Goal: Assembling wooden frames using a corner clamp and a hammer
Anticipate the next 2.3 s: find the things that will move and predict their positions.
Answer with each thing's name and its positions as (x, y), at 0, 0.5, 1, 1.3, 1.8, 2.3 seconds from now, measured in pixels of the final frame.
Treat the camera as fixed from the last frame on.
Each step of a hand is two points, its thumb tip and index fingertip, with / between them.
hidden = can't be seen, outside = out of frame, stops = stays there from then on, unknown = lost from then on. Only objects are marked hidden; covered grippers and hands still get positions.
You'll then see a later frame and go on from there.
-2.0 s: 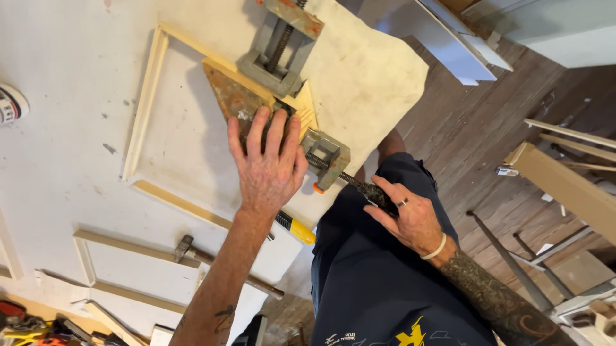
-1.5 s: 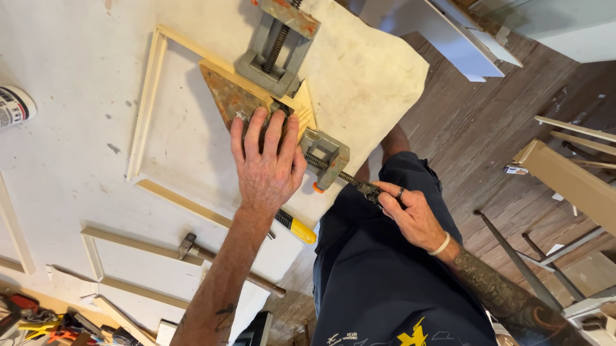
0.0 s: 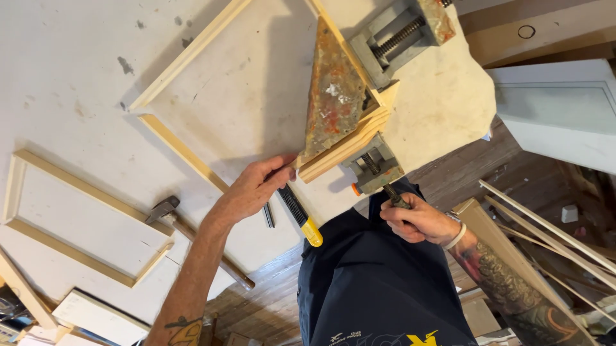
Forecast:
metal corner clamp: (354, 104) (354, 103) (353, 105) (352, 103) (356, 92) (358, 88)
L-shaped wooden frame half: (216, 180) (215, 180) (215, 184) (215, 180) (233, 191) (233, 191)
left hand: (292, 169)/(303, 161) (292, 167)/(300, 156) (292, 166)/(300, 157) (288, 163)/(296, 151) (375, 132)/(370, 101) (375, 129)/(376, 100)
right hand: (379, 212)/(402, 222) (377, 204)/(391, 216) (379, 218)/(398, 223) (374, 213)/(381, 221) (490, 2)/outside (469, 13)/outside

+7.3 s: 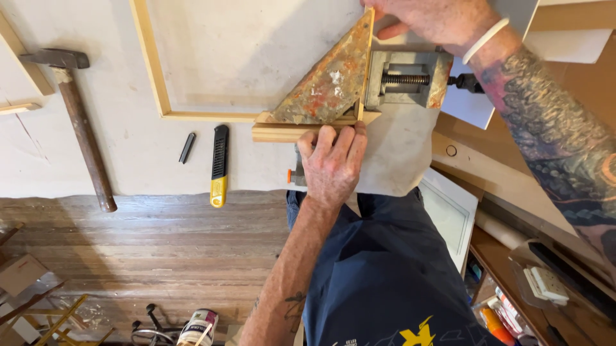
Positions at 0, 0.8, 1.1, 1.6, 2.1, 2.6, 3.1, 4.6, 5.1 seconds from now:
L-shaped wooden frame half: (370, 12) outside outside outside outside outside outside outside outside
right hand: (363, 6)/(358, 8) outside outside (418, 22)/outside (372, 12)/(363, 21) (363, 12)/(352, 19) (367, 11)/(361, 23) (451, 87)/(467, 71) (458, 88)/(483, 70)

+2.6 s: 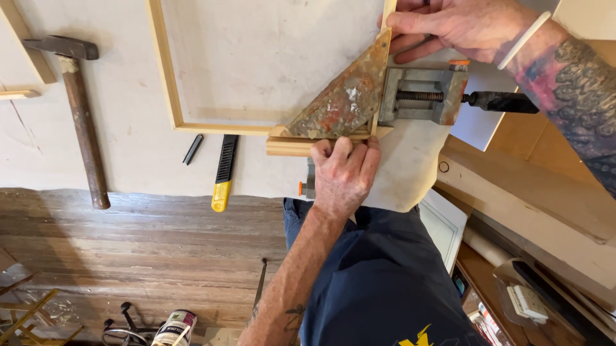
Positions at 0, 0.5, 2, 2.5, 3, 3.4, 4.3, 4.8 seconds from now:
metal corner clamp: (362, 112) (362, 112) (355, 108) (362, 108) (371, 105) (370, 109) (355, 112) (350, 117)
L-shaped wooden frame half: (389, 12) (395, 13) outside stops
L-shaped wooden frame half: (178, 126) (178, 126) (178, 126) (178, 126) (178, 126) (178, 126) (187, 61) (186, 71)
left hand: (364, 138)/(371, 149) (366, 137)/(370, 149) (377, 133)/(375, 147) (373, 133)/(372, 156) (379, 139)/(380, 157) (269, 138)/(267, 122) (268, 109)/(262, 122) (269, 115)/(280, 119)
right hand: (389, 26)/(376, 31) (393, 25)/(384, 36) (462, 105)/(478, 91) (469, 107)/(493, 92) (467, 116)/(495, 122) (470, 190)/(469, 200) (303, 206)/(309, 229) (308, 210)/(312, 224)

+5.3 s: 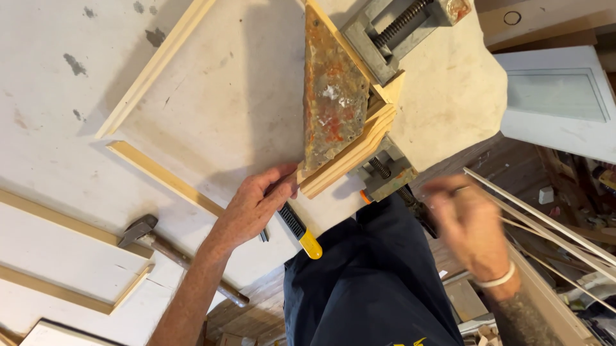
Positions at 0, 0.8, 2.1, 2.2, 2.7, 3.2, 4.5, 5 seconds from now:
L-shaped wooden frame half: (216, 210) (216, 212) (216, 211) (216, 212) (215, 213) (218, 214) (232, 215) (232, 215)
left hand: (291, 184)/(305, 171) (292, 185)/(306, 170) (296, 184)/(307, 173) (295, 185)/(307, 172) (295, 187)/(304, 188) (292, 185)/(304, 174) (381, 166)/(379, 122) (377, 155)/(383, 112)
right hand: (436, 195)/(428, 191) (435, 230)/(439, 205) (397, 104)/(408, 109) (397, 103)/(404, 105) (397, 103)/(400, 102) (396, 103)/(397, 98) (391, 109)/(389, 109) (390, 108)/(407, 104)

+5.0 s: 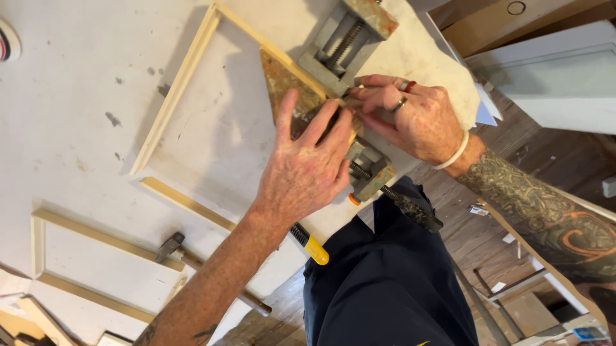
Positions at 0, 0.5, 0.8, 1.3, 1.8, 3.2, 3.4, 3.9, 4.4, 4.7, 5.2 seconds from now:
left hand: (349, 156)/(347, 118) (361, 163)/(355, 118) (360, 160)/(358, 119) (355, 158)/(358, 120) (349, 160)/(352, 118) (352, 155)/(351, 115) (350, 153)/(354, 116) (347, 154)/(349, 117) (346, 137)/(350, 114) (310, 219)/(305, 208) (288, 242)/(285, 232)
right hand: (358, 114)/(369, 107) (384, 105)/(384, 92) (378, 119)/(370, 104) (384, 143)/(370, 111) (412, 223)/(428, 195) (403, 214)/(407, 199) (394, 210)/(418, 214) (396, 220)/(415, 229) (394, 223)/(417, 220) (388, 221)/(397, 204) (315, 279)/(294, 270)

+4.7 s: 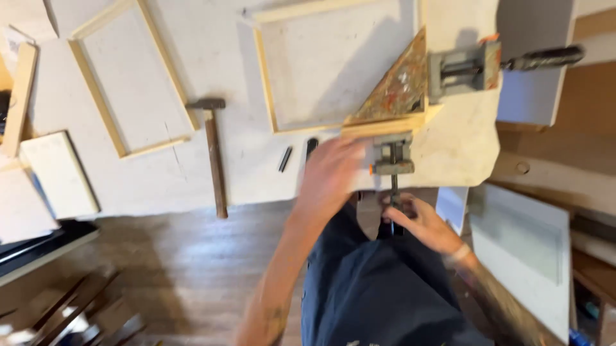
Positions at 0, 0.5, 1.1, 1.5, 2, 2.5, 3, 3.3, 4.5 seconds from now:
metal corner clamp: (414, 100) (414, 100) (414, 100) (414, 100) (414, 100) (414, 100) (420, 103) (395, 116) (391, 123)
L-shaped wooden frame half: (420, 8) (420, 8) (420, 8) (420, 8) (420, 8) (420, 8) (433, 23) (425, 53) hidden
L-shaped wooden frame half: (275, 131) (275, 131) (275, 131) (275, 131) (275, 131) (275, 131) (282, 128) (264, 114) hidden
short grooved wooden block: (385, 127) (385, 127) (385, 127) (385, 127) (385, 127) (385, 127) (385, 129) (360, 136) (346, 136)
gray strip of brad nails: hidden (296, 172) (274, 214) (270, 209) (283, 207) (262, 157) stops
single small brad nail: hidden hidden hidden hidden (290, 222) (454, 149) (458, 87) (428, 122) (408, 130)
left hand: (359, 154)/(364, 144) (302, 172)/(306, 164) (288, 214)/(295, 205) (291, 206)/(295, 201) (292, 206)/(296, 200) (318, 173)/(306, 158) (417, 164)/(384, 144) (391, 167)/(365, 147) (395, 134)/(397, 140)
right hand: (388, 206)/(395, 206) (325, 196)/(317, 179) (287, 217)/(283, 207) (279, 213)/(278, 206) (291, 220)/(291, 216) (453, 151)/(456, 146) (457, 87)/(464, 84) (433, 123)/(430, 117) (411, 130)/(410, 124)

